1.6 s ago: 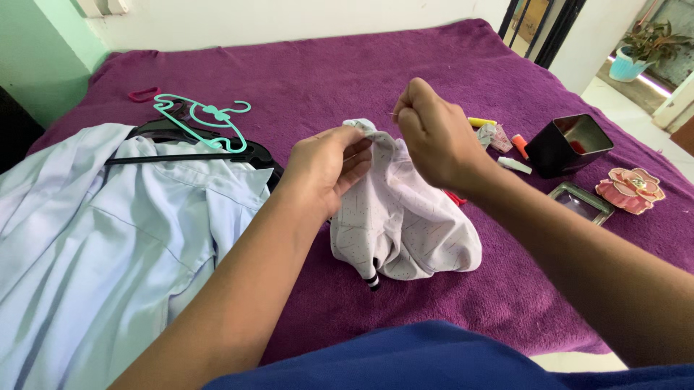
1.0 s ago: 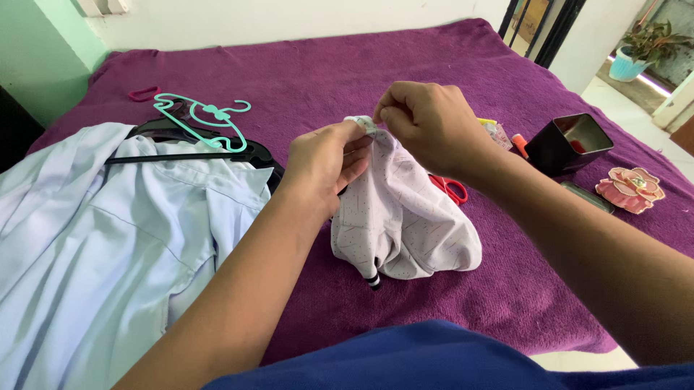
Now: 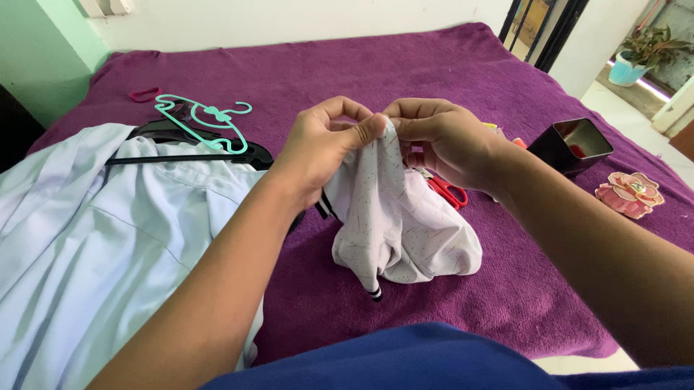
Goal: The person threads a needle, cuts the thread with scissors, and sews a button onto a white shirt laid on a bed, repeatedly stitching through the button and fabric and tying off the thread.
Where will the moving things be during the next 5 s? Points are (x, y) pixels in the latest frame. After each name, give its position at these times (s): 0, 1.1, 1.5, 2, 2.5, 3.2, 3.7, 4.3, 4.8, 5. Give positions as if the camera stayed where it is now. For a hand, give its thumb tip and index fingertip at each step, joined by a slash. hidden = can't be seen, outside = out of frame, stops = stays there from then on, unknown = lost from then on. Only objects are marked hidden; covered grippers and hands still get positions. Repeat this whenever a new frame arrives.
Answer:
right hand: (391, 125)/(380, 134) (391, 131)/(384, 137) (389, 135)/(383, 141) (393, 139)/(386, 137) (387, 146)/(381, 144) (395, 144)/(386, 138) (395, 141)/(385, 139) stops

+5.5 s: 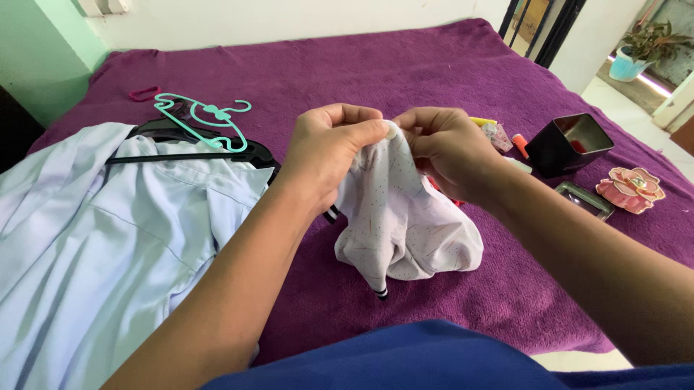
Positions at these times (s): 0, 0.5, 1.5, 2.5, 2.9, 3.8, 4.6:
white speckled shirt: (399, 212) (401, 213) (401, 212) (399, 212) (393, 183) (376, 203) (372, 206)
left hand: (387, 129)/(380, 123) (385, 125)/(383, 123) (400, 125)/(394, 115) (371, 123)/(362, 114) (352, 92)/(363, 94) (376, 102)/(377, 103) (363, 104)/(366, 113)
right hand: (396, 137)/(387, 136) (401, 135)/(391, 134) (403, 142)/(394, 133) (387, 135)/(381, 146) (389, 100)/(382, 121) (390, 103)/(376, 120) (387, 124)/(376, 130)

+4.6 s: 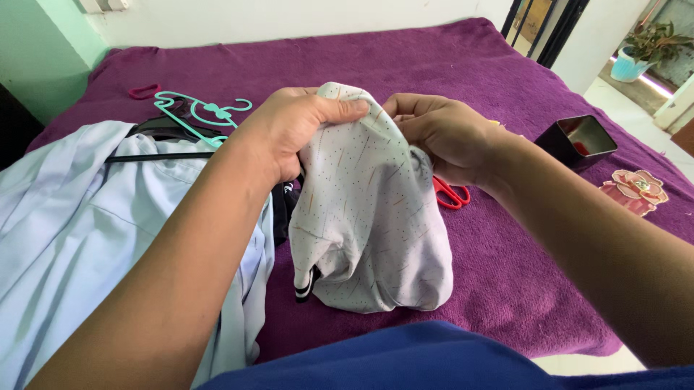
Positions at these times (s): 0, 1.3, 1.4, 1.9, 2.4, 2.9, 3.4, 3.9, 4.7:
white speckled shirt: (371, 206) (374, 208) (373, 208) (374, 210) (373, 207) (374, 216) (383, 213) (377, 211) (374, 213)
threaded sewing needle: hidden hidden hidden hidden hidden hidden (401, 80) (413, 66) (407, 61)
left hand: (361, 103)/(366, 112) (364, 106)/(372, 122) (363, 108)/(371, 125) (366, 111)/(373, 126) (372, 113)/(369, 108) (366, 112)/(350, 103) (347, 87)/(353, 91) (348, 87)/(359, 91) (347, 95)/(332, 83)
right hand: (386, 123)/(375, 129) (387, 123)/(376, 125) (388, 123)/(377, 123) (387, 120)/(376, 125) (392, 110)/(378, 116) (383, 112)/(367, 136) (381, 90)/(371, 110) (381, 79)/(373, 96) (383, 93)/(378, 90)

